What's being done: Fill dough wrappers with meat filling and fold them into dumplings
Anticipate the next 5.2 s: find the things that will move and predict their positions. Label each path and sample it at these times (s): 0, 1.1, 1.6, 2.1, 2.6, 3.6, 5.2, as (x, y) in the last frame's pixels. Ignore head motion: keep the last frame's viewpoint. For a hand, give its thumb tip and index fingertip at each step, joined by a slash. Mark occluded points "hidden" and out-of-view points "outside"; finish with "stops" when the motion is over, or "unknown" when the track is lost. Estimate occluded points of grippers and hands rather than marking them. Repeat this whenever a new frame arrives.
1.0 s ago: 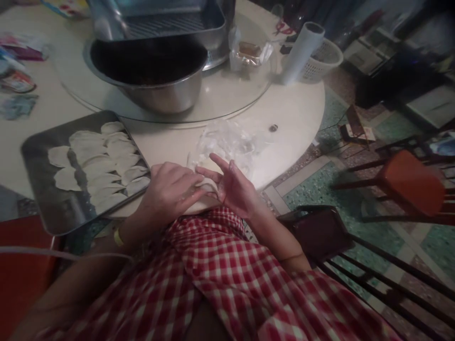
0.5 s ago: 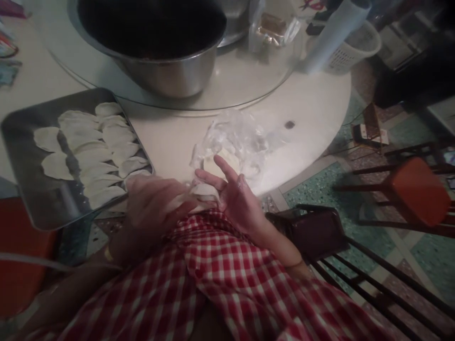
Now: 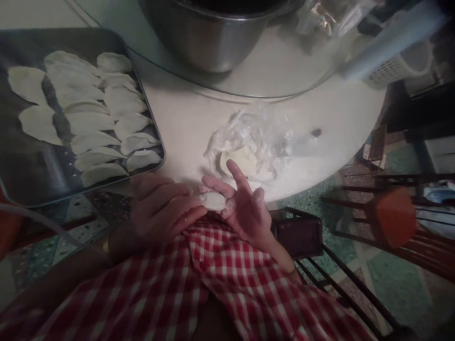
metal tray of dumplings: (77, 114) (77, 114) (77, 114) (77, 114) (77, 114) hidden (357, 243)
folded dumpling: (213, 201) (189, 196) (142, 207) (30, 162) (50, 157) (43, 167) (310, 230)
left hand: (198, 203)/(195, 203) (176, 199)/(175, 198) (136, 212)/(139, 213) outside/(13, 162) (20, 161)/(28, 166) unknown
right hand: (260, 186)/(226, 162) (227, 175)/(203, 159) (162, 172)/(140, 162) (218, 161)/(184, 146) (275, 138)/(232, 125) (318, 168)/(294, 157) (401, 319)/(390, 289)

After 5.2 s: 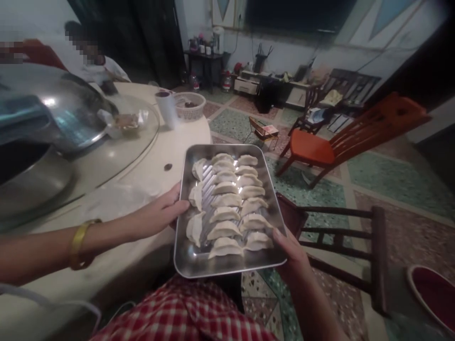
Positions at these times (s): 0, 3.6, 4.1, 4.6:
metal tray of dumplings: (227, 207) outside outside outside
folded dumpling: (195, 229) outside outside outside
left hand: (194, 203)/(198, 182) outside outside outside
right hand: (274, 228)/(267, 214) (80, 41)/(90, 54) outside outside

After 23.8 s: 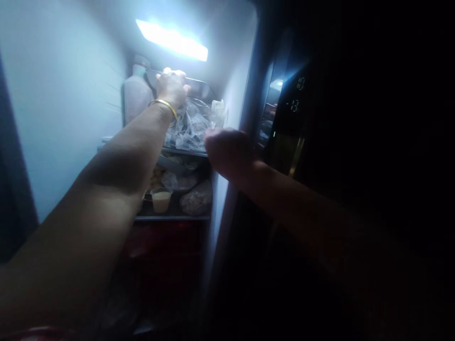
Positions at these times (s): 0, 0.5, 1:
filled white plastic bag: (192, 125) (192, 125) (192, 116)

